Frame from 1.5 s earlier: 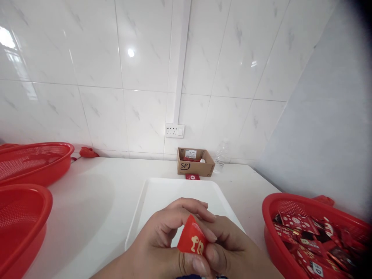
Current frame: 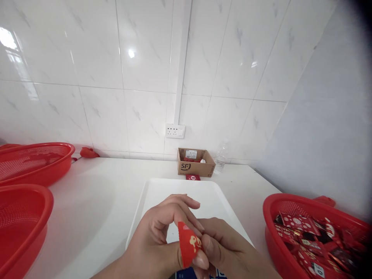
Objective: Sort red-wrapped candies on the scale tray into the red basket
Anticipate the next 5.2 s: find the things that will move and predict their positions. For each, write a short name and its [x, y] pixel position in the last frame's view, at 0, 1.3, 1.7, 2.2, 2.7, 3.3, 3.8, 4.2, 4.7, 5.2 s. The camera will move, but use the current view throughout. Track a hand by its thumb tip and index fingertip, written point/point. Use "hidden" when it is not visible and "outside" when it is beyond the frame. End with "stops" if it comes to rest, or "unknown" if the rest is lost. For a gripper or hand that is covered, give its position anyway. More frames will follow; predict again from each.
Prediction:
small orange-red candy packet with gold lettering: [189, 244] [186, 207] [192, 212] [193, 214] [197, 215] [204, 222] [216, 231] [216, 240] [216, 211] [193, 209]
left hand: [221, 266]/[198, 251] [194, 207]/[197, 214] [185, 214]/[197, 217] [194, 215]/[196, 218] [200, 210]/[197, 233] [202, 216]/[196, 244] [206, 232]/[213, 250] [216, 236]/[220, 260] [206, 223]/[193, 235] [194, 206]/[195, 218]
right hand: [198, 234]/[194, 269] [193, 214]/[192, 210] [187, 214]/[183, 201] [201, 206]/[189, 206] [205, 207]/[193, 206] [211, 207]/[199, 213] [215, 266]/[191, 218] [215, 270]/[186, 231] [209, 218]/[197, 221] [188, 218]/[194, 220]

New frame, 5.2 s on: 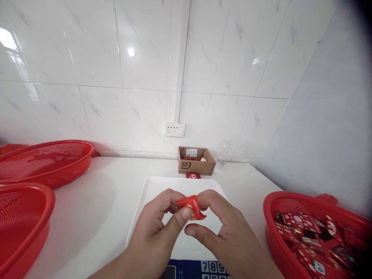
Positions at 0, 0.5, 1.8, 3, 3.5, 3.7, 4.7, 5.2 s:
small orange-red candy packet with gold lettering: [192, 207] [190, 204] [196, 211] [194, 211] [196, 210] [197, 211] [186, 219] [182, 222]
left hand: [192, 204]/[194, 216] [197, 209]/[195, 216] [203, 223]/[198, 229] [200, 216]/[202, 227] [202, 217]/[195, 237] [202, 219]/[202, 238] [205, 224]/[204, 209] [196, 224]/[191, 211]
right hand: [186, 216]/[192, 218] [198, 211]/[199, 227] [203, 210]/[201, 224] [198, 215]/[203, 234] [201, 214]/[203, 232] [201, 215]/[205, 234] [195, 215]/[197, 231] [195, 234]/[188, 231]

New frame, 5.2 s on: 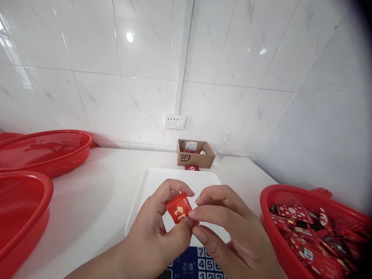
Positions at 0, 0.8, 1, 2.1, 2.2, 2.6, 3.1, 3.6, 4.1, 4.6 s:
small orange-red candy packet with gold lettering: [181, 211] [177, 204] [178, 202] [194, 203] [194, 205] [195, 206] [190, 209] [197, 207] [202, 204] [203, 207]
left hand: [195, 213]/[190, 201] [192, 200]/[185, 186] [188, 195]/[187, 181] [187, 191]/[193, 215] [188, 192]/[193, 217] [199, 202]/[193, 218] [197, 201]/[189, 218] [195, 197]/[194, 217] [197, 202]/[198, 229] [198, 202]/[196, 229]
right hand: [194, 223]/[188, 220] [192, 224]/[188, 211] [184, 227]/[189, 204] [187, 215]/[189, 225] [187, 217]/[191, 229] [191, 215]/[198, 239] [199, 208]/[198, 223] [193, 210]/[197, 229] [198, 208]/[197, 225] [196, 213]/[195, 230]

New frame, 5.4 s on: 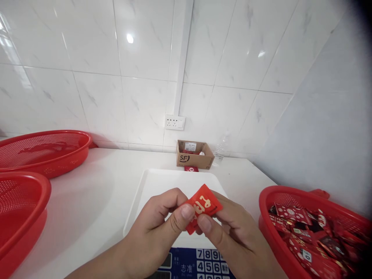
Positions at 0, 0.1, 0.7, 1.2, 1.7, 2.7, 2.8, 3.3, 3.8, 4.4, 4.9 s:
small orange-red candy packet with gold lettering: [201, 207] [204, 204] [219, 220] [217, 219] [213, 216] [217, 216] [216, 215] [204, 203] [193, 212] [190, 228] [190, 206]
left hand: [194, 200]/[191, 229] [192, 198]/[190, 228] [202, 208]/[189, 237] [200, 207]/[190, 237] [198, 209]/[197, 243] [200, 205]/[191, 237] [200, 206]/[191, 238] [193, 205]/[190, 231] [192, 200]/[192, 228] [189, 195]/[182, 227] [193, 193]/[189, 219]
right hand: [195, 212]/[189, 229] [197, 208]/[190, 227] [191, 216]/[208, 242] [195, 217]/[207, 241] [205, 202]/[203, 246] [191, 210]/[201, 239] [191, 212]/[201, 238] [194, 205]/[194, 227] [188, 213]/[198, 236] [185, 221]/[201, 240] [190, 206]/[195, 227]

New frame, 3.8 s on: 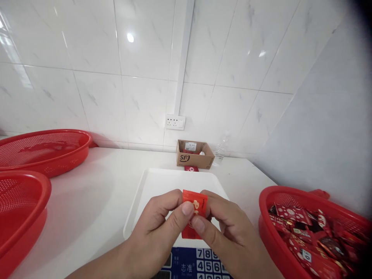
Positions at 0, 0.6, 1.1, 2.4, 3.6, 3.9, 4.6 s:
small orange-red candy packet with gold lettering: [194, 212] [191, 228] [190, 205] [189, 200] [189, 200] stops
left hand: [193, 199]/[193, 228] [190, 194]/[183, 226] [194, 192]/[190, 218] [197, 200]/[197, 218] [198, 200]/[196, 221] [197, 200]/[197, 221] [197, 200]/[198, 213]
right hand: [189, 213]/[199, 235] [186, 220]/[202, 240] [191, 205]/[196, 226] [196, 202]/[194, 217] [198, 203]/[195, 219] [198, 203]/[196, 219] [198, 202]/[194, 216]

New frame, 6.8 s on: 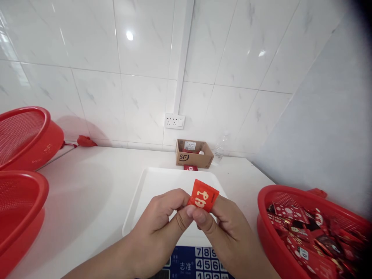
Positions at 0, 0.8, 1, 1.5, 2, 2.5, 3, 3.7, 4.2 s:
small orange-red candy packet with gold lettering: [202, 198] [192, 184] [187, 199] [191, 197] stops
white and red patterned candy packet: hidden hidden hidden hidden hidden hidden [358, 245] [182, 199] [178, 196]
bunch of dark red candy packets: hidden hidden hidden hidden hidden hidden outside [225, 201] [234, 213]
left hand: [198, 202]/[193, 226] [174, 179]/[171, 194] [168, 175]/[168, 189] [165, 168]/[167, 170] [163, 161]/[164, 163] [155, 164]/[158, 170] [165, 177]/[170, 185] [189, 189]/[196, 177] [185, 189]/[186, 179]
right hand: [189, 203]/[194, 225] [194, 181]/[204, 200] [193, 186]/[196, 197] [194, 213]/[187, 197] outside outside [346, 232]/[338, 222] [208, 197]/[197, 185] [221, 208]/[211, 198]

